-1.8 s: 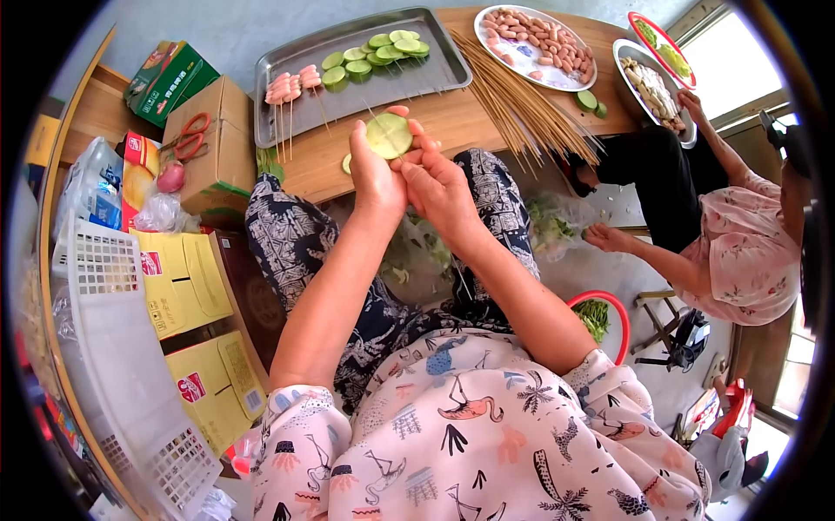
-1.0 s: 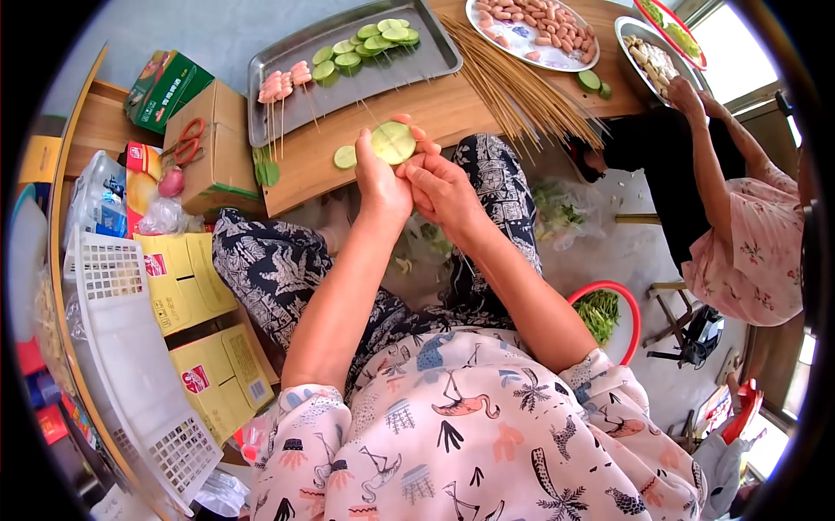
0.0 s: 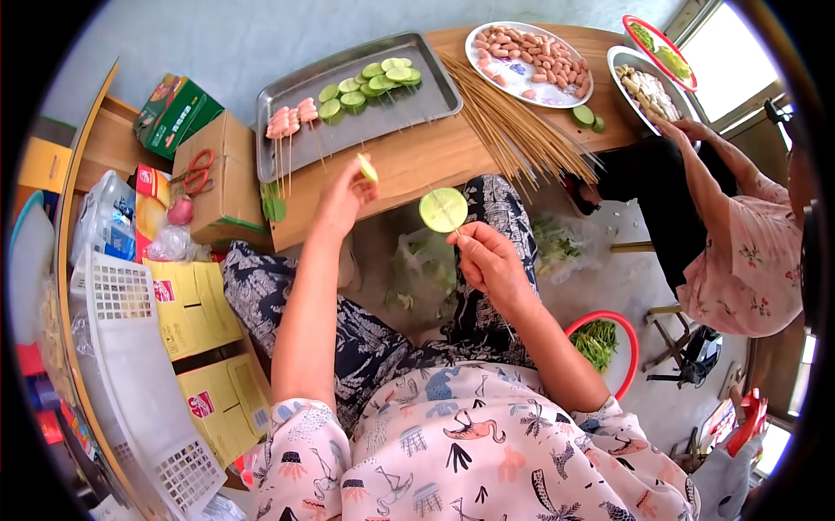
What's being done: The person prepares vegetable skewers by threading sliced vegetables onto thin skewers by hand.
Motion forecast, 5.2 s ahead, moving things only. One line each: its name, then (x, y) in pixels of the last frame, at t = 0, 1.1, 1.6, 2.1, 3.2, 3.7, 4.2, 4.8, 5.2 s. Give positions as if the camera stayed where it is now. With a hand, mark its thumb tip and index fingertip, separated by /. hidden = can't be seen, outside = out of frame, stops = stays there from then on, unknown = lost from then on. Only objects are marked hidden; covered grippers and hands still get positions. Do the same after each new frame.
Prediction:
large round zucchini slice: (444, 210) (368, 219) (370, 222) (370, 226) (369, 235) (369, 235) (369, 238) (364, 232) (364, 231)
small round zucchini slice: (367, 168) (316, 149) (316, 151) (316, 152) (319, 165) (319, 166) (320, 169) (323, 171) (326, 173)
thin skewer: (465, 249) (395, 256) (399, 258) (399, 262) (397, 268) stops
left hand: (356, 163)/(366, 160) (290, 154)/(323, 134) (288, 154)/(325, 133) (288, 157)/(324, 133) (300, 162)/(336, 145) (301, 162)/(337, 145) (299, 163)/(338, 151) (305, 166)/(344, 153) (306, 169)/(345, 155)
right hand: (462, 236)/(453, 243) (396, 248)/(387, 257) (398, 251)/(389, 260) (398, 255)/(391, 266) (397, 263)/(390, 271) (396, 260)/(387, 270) (395, 262)/(387, 272) (389, 259)/(383, 269) (388, 258)/(382, 266)

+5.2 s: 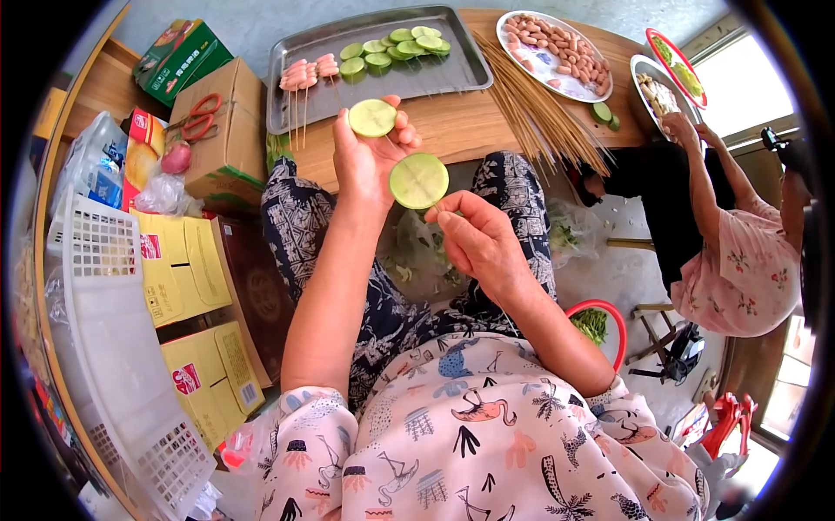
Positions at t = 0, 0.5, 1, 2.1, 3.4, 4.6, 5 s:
small round zucchini slice: (372, 117) (361, 118) hidden (378, 124) (354, 122) (375, 126) (381, 127)

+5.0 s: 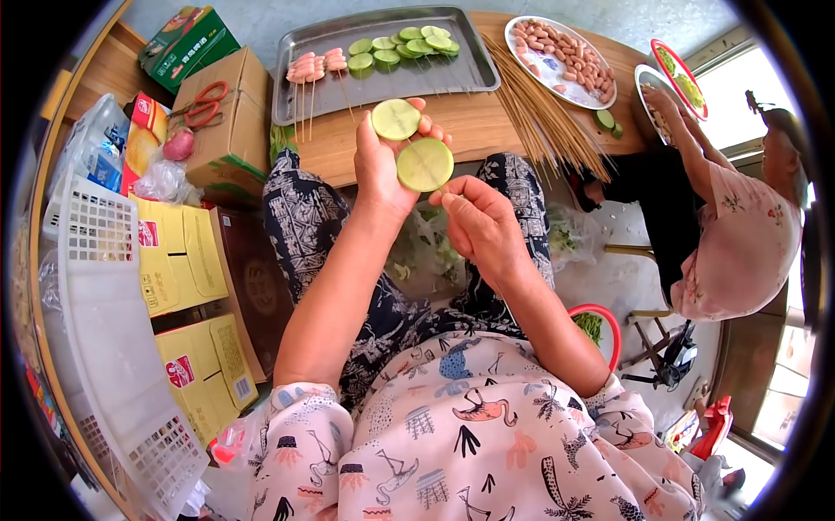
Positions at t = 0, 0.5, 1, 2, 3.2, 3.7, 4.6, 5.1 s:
large round zucchini slice: (425, 165) (426, 166) (427, 166) (439, 140) (401, 137) (434, 62) (385, 48) (385, 48)
small round zucchini slice: (395, 120) (399, 122) (400, 125) (412, 103) (381, 110) (416, 43) (383, 37) (383, 37)
thin skewer: (449, 208) (449, 205) (449, 204) (466, 185) (438, 180) (464, 100) (396, 81) hidden
left hand: (380, 111)/(421, 106) (368, 110)/(423, 103) (381, 112)/(421, 110) (367, 111)/(421, 104) (351, 93)/(398, 84) (316, 69)/(344, 62) (320, 51)/(345, 48) (310, 60)/(331, 56)
right hand: (448, 195)/(438, 205) (451, 197)/(440, 207) (449, 196)/(441, 206) (461, 179)/(464, 172) (458, 216)/(450, 213) (468, 101)/(458, 110) (387, 76)/(389, 75) (510, 118)/(506, 115)

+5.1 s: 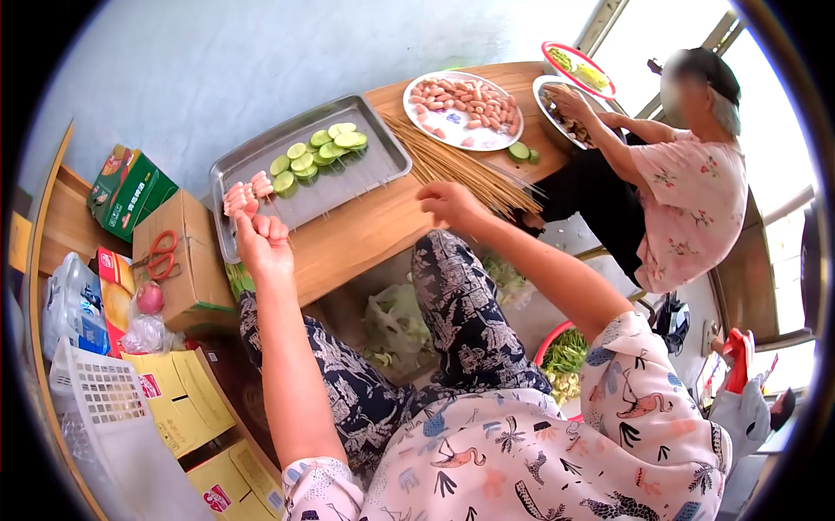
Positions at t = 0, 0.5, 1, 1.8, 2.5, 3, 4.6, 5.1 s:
long bamboo skewer: hidden hidden (461, 199) (439, 192) (325, 214) (324, 217) (349, 234) (350, 233)
small pink sausage: hidden hidden hidden hidden hidden (441, 133) (359, 141) (362, 142)
left hand: (237, 210)/(253, 202) (251, 207)/(273, 203) (261, 201)/(278, 200) (334, 180)/(351, 183) (298, 190)/(309, 188) (313, 191)/(328, 190) (352, 207)/(367, 214) (353, 207)/(368, 215)
right hand: (424, 205)/(421, 202) (486, 218)/(484, 221) (449, 193)/(453, 194) (443, 189)/(445, 197) (427, 135)/(428, 134) (435, 132)/(447, 131) (365, 134)/(352, 135) (365, 133)/(352, 133)

